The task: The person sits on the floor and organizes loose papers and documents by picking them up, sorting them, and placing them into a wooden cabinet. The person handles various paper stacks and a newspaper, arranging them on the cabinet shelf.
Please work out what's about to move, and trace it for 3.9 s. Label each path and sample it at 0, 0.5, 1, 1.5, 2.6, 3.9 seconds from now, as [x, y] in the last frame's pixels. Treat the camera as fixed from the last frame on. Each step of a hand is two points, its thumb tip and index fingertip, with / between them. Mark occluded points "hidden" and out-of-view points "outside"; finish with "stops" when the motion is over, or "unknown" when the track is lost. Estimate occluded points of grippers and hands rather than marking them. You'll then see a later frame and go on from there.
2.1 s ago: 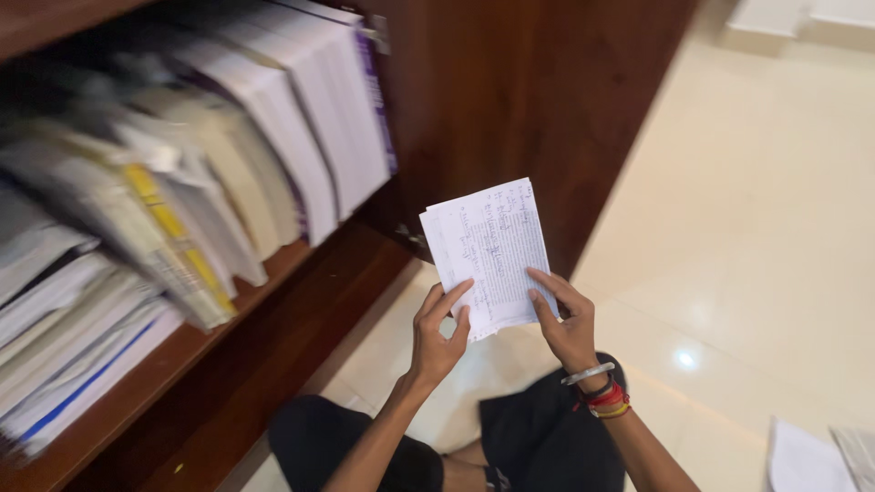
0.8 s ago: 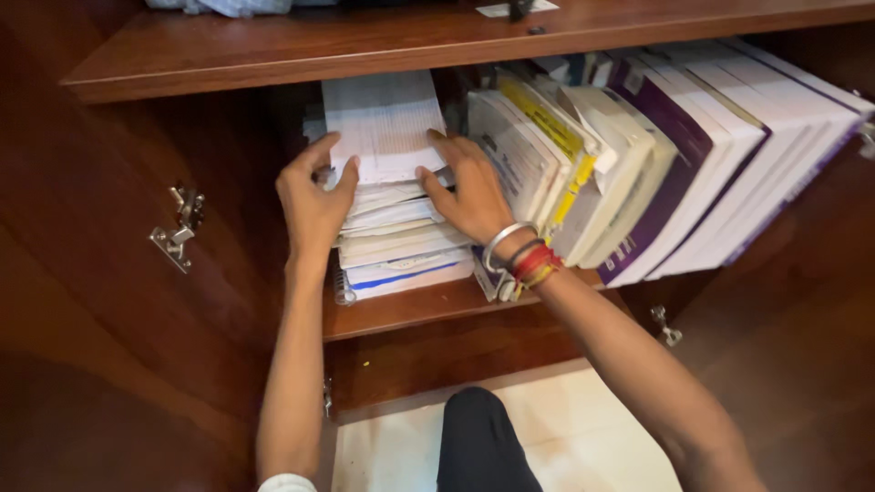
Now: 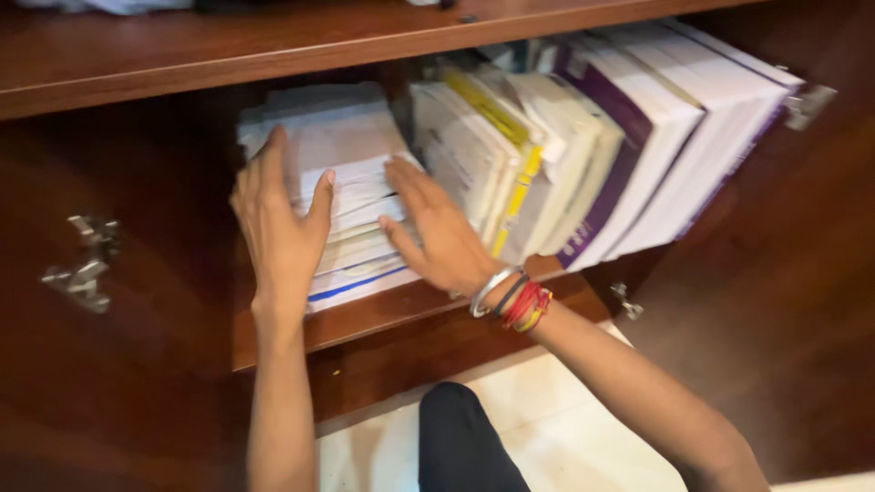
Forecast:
left hand: [328, 175]/[277, 126] [588, 271]/[571, 184] outside outside outside outside/[829, 470]
right hand: [385, 221]/[388, 166] [684, 274]/[727, 210] outside outside outside outside

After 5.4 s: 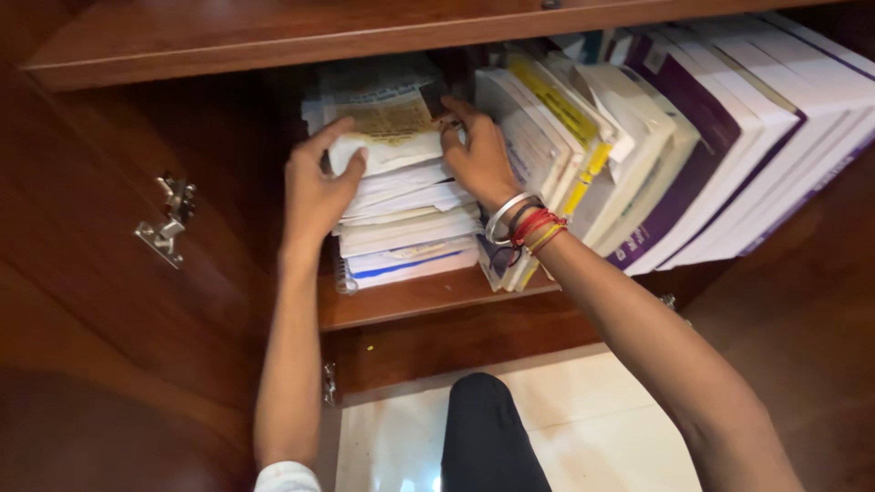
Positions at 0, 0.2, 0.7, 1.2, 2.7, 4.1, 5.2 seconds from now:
printed question paper sheets: hidden hidden hidden hidden outside outside [756, 399]
left hand: [362, 152]/[350, 118] [352, 153]/[355, 135] [380, 145]/[354, 104] [742, 304]/[753, 247] outside outside [747, 481]/[762, 438]
right hand: [447, 128]/[446, 98] [449, 137]/[446, 111] [464, 158]/[461, 113] [838, 311]/outside outside outside outside

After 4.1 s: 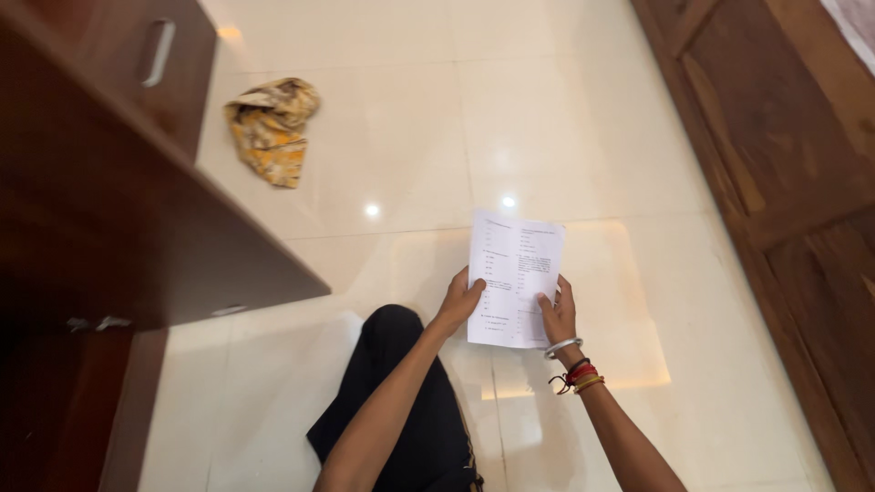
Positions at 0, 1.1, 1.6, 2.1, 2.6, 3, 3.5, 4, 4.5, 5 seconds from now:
printed question paper sheets: [514, 280] [140, 395] outside outside outside outside outside outside outside hidden
left hand: [482, 282]/[488, 270] outside outside unknown
right hand: [539, 295]/[552, 273] outside outside unknown

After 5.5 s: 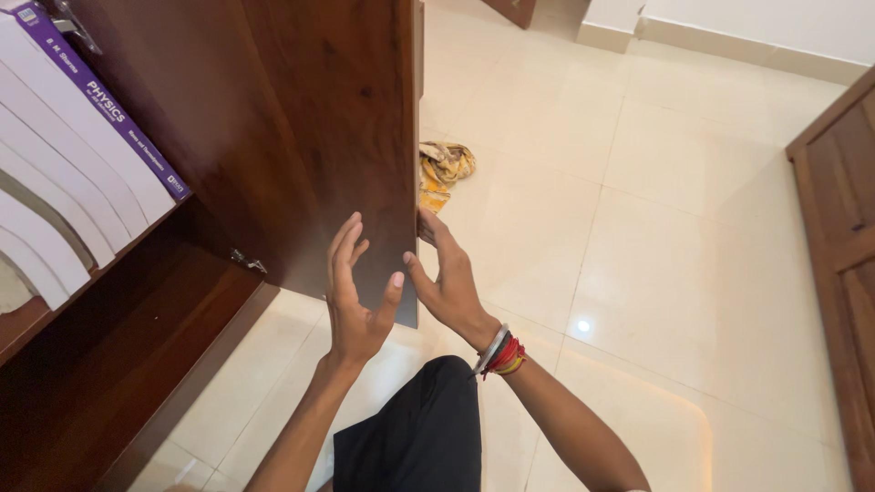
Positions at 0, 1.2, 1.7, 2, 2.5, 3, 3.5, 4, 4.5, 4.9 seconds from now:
wooden cabinet door: [287, 137] [102, 291] [102, 291] [102, 291] [102, 291] [102, 291] [102, 291] [102, 291] [102, 291] [205, 247]
printed page with torn corner: hidden [238, 241] [238, 241] [238, 241] [238, 241] [231, 234] [287, 232] [355, 272] [368, 323] [309, 366]
colorful newspaper advertisement piece: hidden [222, 206] [222, 206] [222, 206] [222, 206] [258, 198] [324, 210] [406, 249] [417, 305] [362, 355]
small green and pink card: hidden [351, 213] [351, 213] [351, 213] [351, 213] [351, 213] [351, 206] [387, 218] stops
left hand: [398, 273]/[357, 224] [364, 296]/[325, 281] [334, 262]/[308, 257] [314, 256]/[283, 250] [290, 263]/[261, 258] [290, 251]/[266, 259] [348, 280]/[315, 274] [390, 330]/[367, 319] [390, 388]/[372, 370] [316, 423]/[299, 406]
right hand: [408, 253]/[420, 206] [367, 288]/[359, 270] [367, 251]/[362, 241] [336, 239]/[328, 230] [260, 248]/[253, 225] [269, 245]/[263, 228] [331, 263]/[322, 247] [400, 306]/[400, 291] [401, 352]/[410, 332] [355, 385]/[364, 356]

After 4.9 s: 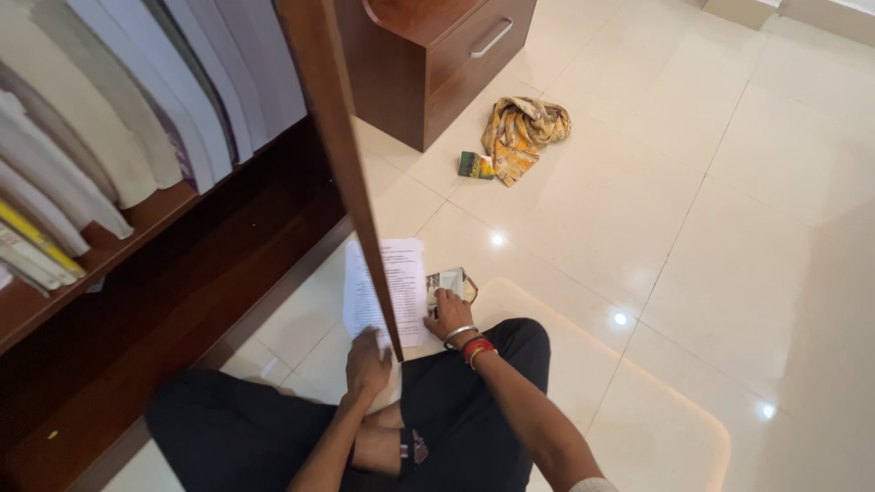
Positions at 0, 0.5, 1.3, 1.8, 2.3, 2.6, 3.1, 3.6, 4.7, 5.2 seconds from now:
wooden cabinet door: [342, 150] [387, 152] [432, 84] stops
printed page with torn corner: [390, 290] [360, 294] [360, 294] [362, 297] [284, 304] [116, 307] outside outside outside outside
colorful newspaper advertisement piece: [450, 290] [450, 293] [436, 287] [351, 294] stops
left hand: [387, 342]/[374, 323] [405, 316]/[388, 283] [365, 322]/[326, 300] [354, 312]/[328, 308] [279, 319]/[239, 279] [132, 343]/[85, 307] outside outside outside [272, 253]/[252, 224]
right hand: [425, 318]/[437, 295] [434, 288]/[431, 286] [428, 286]/[426, 287] [390, 297]/[391, 291] [357, 282]/[353, 256] [267, 271]/[253, 249] outside outside outside [293, 214]/[296, 200]

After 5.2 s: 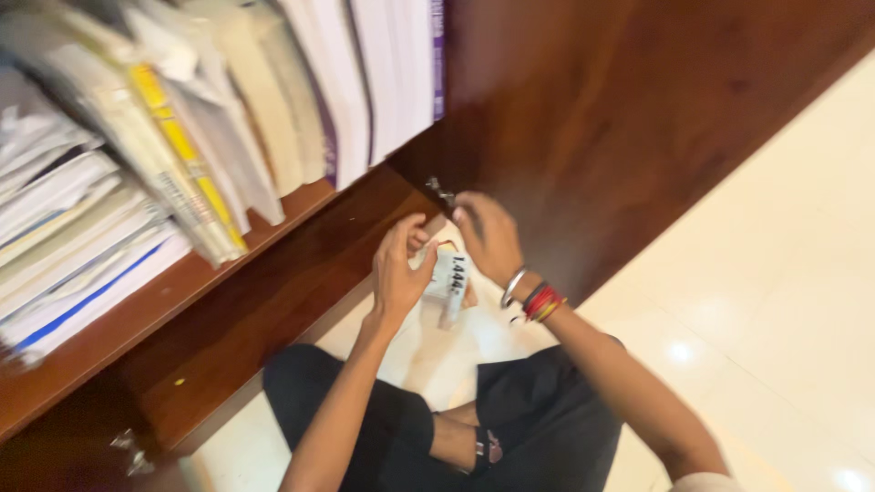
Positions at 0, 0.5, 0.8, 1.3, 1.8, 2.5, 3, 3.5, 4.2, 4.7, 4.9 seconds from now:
colorful newspaper advertisement piece: [451, 282] [449, 267] [461, 273] [472, 276] [468, 285] [452, 275] [452, 235] [448, 244] [340, 237] [144, 292] [51, 301]
left hand: [433, 244]/[423, 217] [472, 300]/[441, 279] [465, 300]/[449, 281] [482, 308]/[460, 288] [446, 289]/[441, 290] [445, 272]/[445, 274] [426, 257]/[407, 227] [423, 264]/[425, 233] [312, 288]/[293, 233] [95, 329]/[1, 285] outside
right hand: [460, 212]/[461, 200] [467, 294]/[466, 277] [484, 315]/[482, 292] [497, 319]/[492, 294] [495, 320]/[494, 307] [486, 281]/[483, 266] [496, 250]/[490, 243] [491, 239]/[511, 202] [400, 239]/[390, 217] [207, 246]/[168, 206] [101, 240]/[48, 185]

